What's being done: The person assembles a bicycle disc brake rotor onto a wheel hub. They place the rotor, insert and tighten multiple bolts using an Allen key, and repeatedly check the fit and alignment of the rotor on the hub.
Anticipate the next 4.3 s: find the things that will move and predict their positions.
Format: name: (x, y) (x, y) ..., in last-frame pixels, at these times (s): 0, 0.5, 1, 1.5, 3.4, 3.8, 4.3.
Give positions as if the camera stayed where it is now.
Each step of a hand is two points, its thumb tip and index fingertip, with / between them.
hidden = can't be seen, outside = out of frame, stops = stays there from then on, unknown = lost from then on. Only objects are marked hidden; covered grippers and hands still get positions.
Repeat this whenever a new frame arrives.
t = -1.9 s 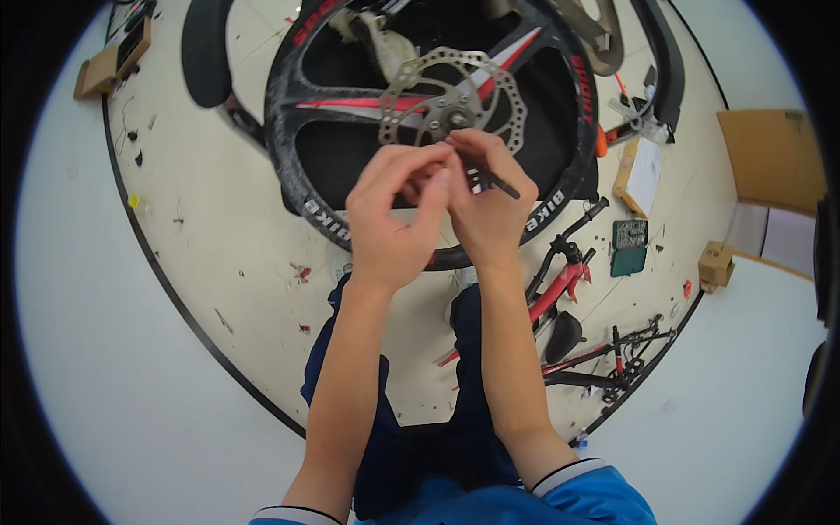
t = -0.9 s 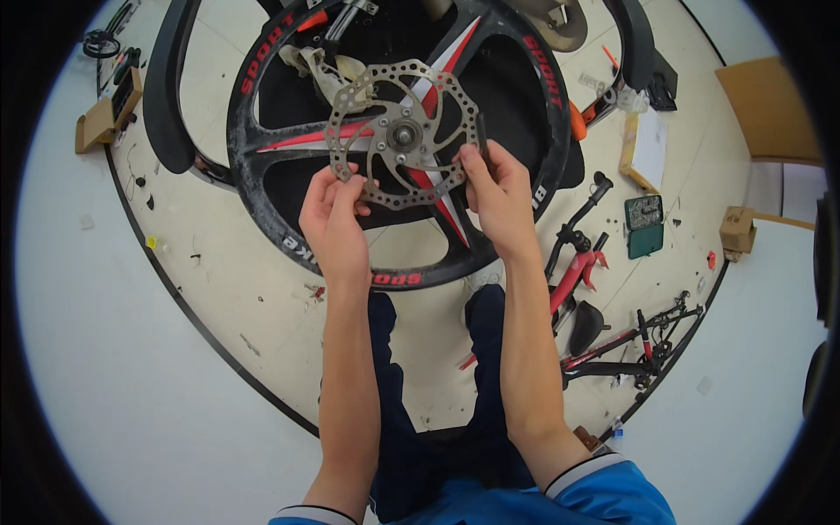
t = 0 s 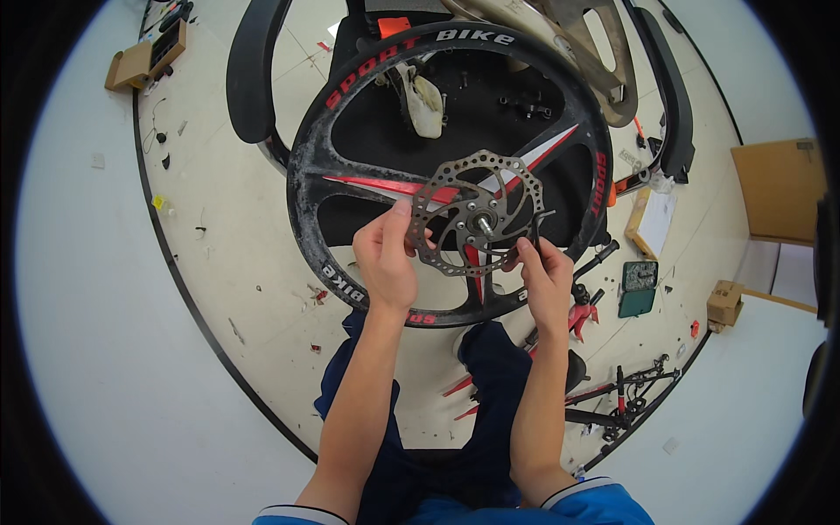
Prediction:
black three-spoke bicycle wheel with disc rotor: (459, 190) (452, 190) (440, 177) (429, 152) (494, 148) (470, 176) (469, 175)
larger black Allen key: (535, 230) (508, 225) (491, 179) (479, 148) hidden (548, 210) (536, 208)
left hand: (395, 200)/(420, 235) (336, 182)/(376, 192) (334, 165)/(363, 175) (304, 152)/(351, 157) (500, 138)/(512, 150) (429, 166)/(460, 179) (441, 183)/(438, 181)
right hand: (520, 239)/(509, 255) (501, 224)/(496, 235) (491, 210)/(480, 224) (479, 183)/(459, 205) (570, 202)/(561, 204) (530, 216)/(516, 224) (532, 219)/(520, 221)

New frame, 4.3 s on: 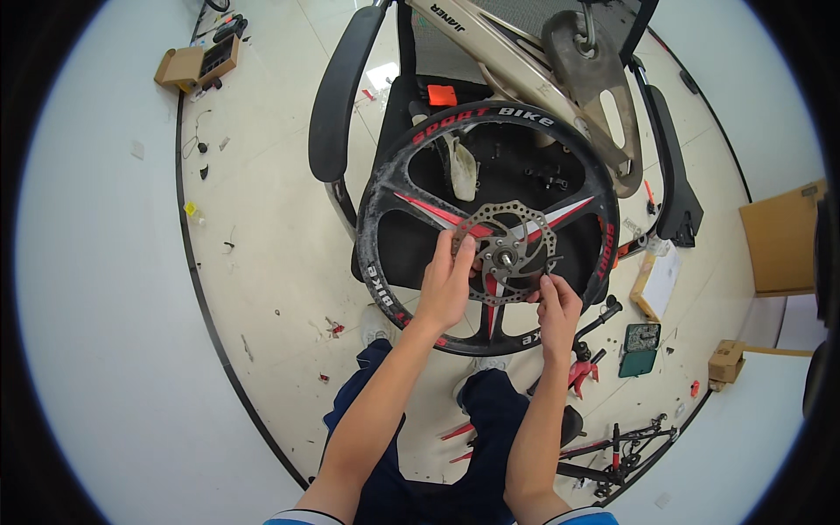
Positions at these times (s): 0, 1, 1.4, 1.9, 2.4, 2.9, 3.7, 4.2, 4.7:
larger black Allen key: (547, 269) (563, 259) (561, 256) (555, 255) (545, 256) (552, 234) (552, 234) hidden hidden
smaller black Allen key: hidden hidden hidden hidden (489, 179) (473, 169) (560, 320) (536, 261) (524, 240)
orange Allen key holder: (442, 94) (427, 105) (425, 62) (427, 79) (455, 108) stops
left hand: (471, 240)/(467, 239) (424, 113)/(428, 97) (419, 76)/(407, 46) (434, 100)/(429, 84) (480, 157)/(487, 158) (450, 153)/(463, 155) (536, 343)/(547, 339) (476, 269)/(474, 250) (478, 271)/(466, 239)
right hand: (543, 278)/(533, 280) (569, 274)/(564, 271) (566, 272)/(560, 270) (559, 270)/(553, 268) (545, 275)/(547, 261) (545, 264)/(550, 246) (574, 284)/(553, 282) (540, 269)/(541, 264) (531, 249)/(535, 242)

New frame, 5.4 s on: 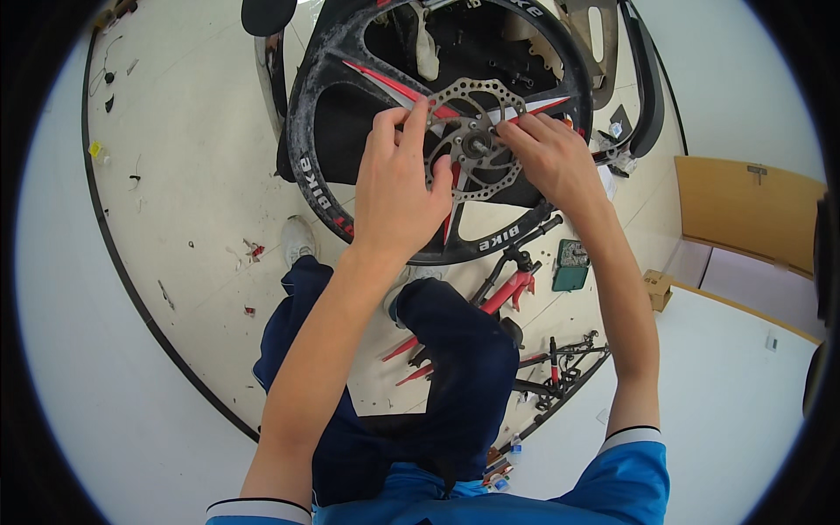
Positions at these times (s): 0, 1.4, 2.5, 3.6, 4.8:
smaller black Allen key: (496, 129) (500, 131) (516, 118) (490, 118) (497, 113)
left hand: (440, 159)/(423, 100) (459, 149)/(428, 100) (488, 151)/(485, 140) (485, 137)/(441, 72) (481, 157)/(462, 78)
right hand: (515, 146)/(507, 134) (509, 146)/(516, 139) (557, 105)/(551, 104) (514, 59)/(523, 78) (505, 60)/(520, 48)

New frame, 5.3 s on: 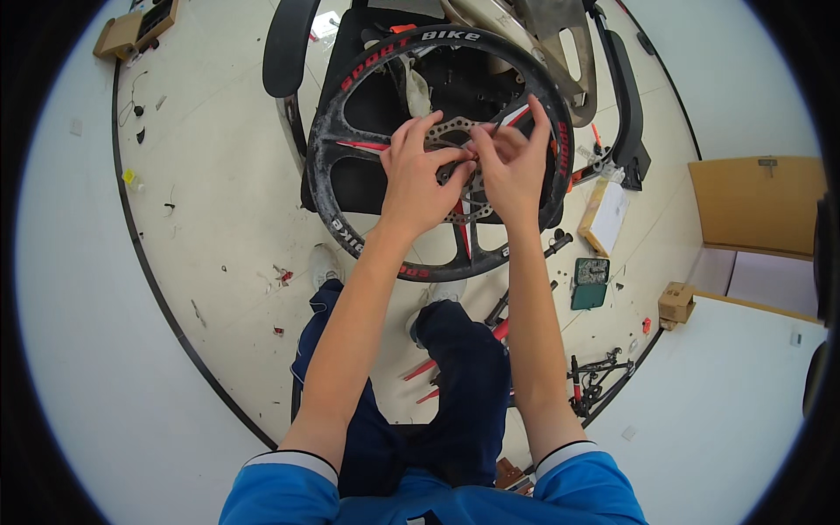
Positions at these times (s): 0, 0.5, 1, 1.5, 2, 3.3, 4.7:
black three-spoke bicycle wheel with disc rotor: (446, 155) (446, 157) (448, 155) (454, 155) (462, 146) stops
smaller black Allen key: (472, 155) (472, 147) (545, 172) (512, 183) hidden (496, 208) (477, 186)
left hand: (466, 172)/(467, 157) (461, 174)/(467, 160) (439, 157)/(449, 141) (449, 156)/(461, 142) (486, 194)/(507, 182) (483, 204)/(501, 193) (468, 186)/(473, 177)
right hand: (479, 131)/(521, 99) (479, 133)/(475, 115) (529, 165)/(522, 155) (499, 175)/(495, 167) (484, 189)/(494, 173) (469, 187)/(475, 163) (471, 183)/(473, 161)

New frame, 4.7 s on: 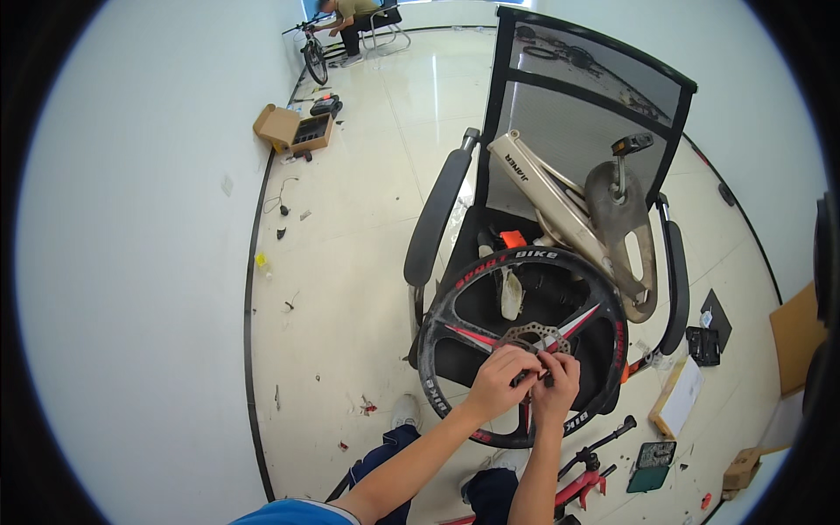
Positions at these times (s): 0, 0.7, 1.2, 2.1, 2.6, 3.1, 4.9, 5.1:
smaller black Allen key: (541, 374) (551, 387) (552, 392) (546, 385) (540, 384) (544, 381) (540, 368) (535, 365)
left hand: (532, 373)/(535, 367) (539, 380)/(551, 373) (540, 377)/(547, 372) (537, 375)/(542, 369) (537, 382)/(548, 367) (533, 372)/(542, 366) (532, 368)/(539, 359) (534, 372)/(533, 364)
right hand: (539, 371)/(542, 353) (536, 371)/(543, 355) (537, 365)/(544, 357) (535, 364)/(543, 357) (534, 364)/(539, 353) (531, 367)/(538, 351) (539, 380)/(557, 375) (542, 380)/(554, 363)

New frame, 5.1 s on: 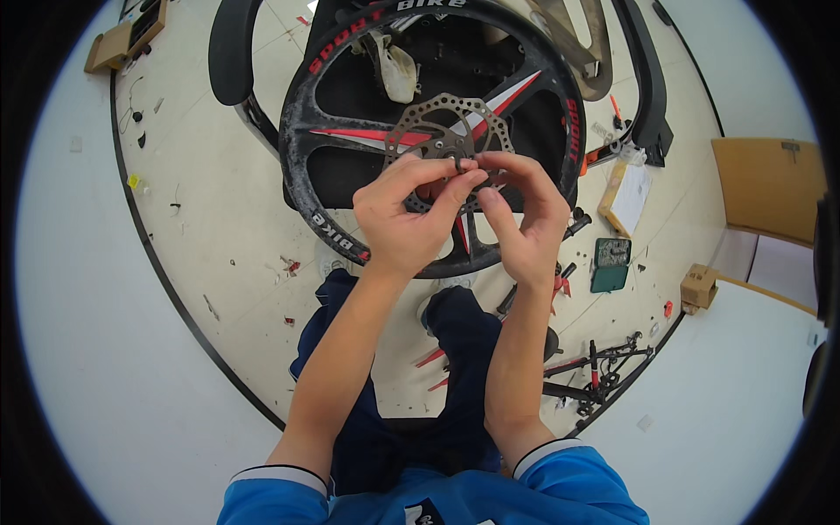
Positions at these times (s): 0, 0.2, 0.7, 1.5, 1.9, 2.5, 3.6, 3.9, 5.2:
smaller black Allen key: (458, 163) (469, 161) (476, 157) (479, 146) (479, 145) (480, 138) (476, 151) (469, 149) hidden
left hand: (460, 173)/(456, 162) (473, 177)/(465, 161) (446, 160)/(448, 139) (457, 181)/(461, 140) (457, 188)/(461, 143) (469, 184)/(460, 142) (468, 172)/(459, 148) (463, 167)/(457, 146) (395, 118)/(407, 128)
right hand: (476, 184)/(488, 155) (478, 183)/(470, 164) (487, 166)/(493, 187) (486, 153)/(501, 182) (483, 152)/(498, 182) (482, 142)/(503, 155) (483, 158)/(490, 164) (477, 159)/(480, 168) (477, 170)/(479, 185)

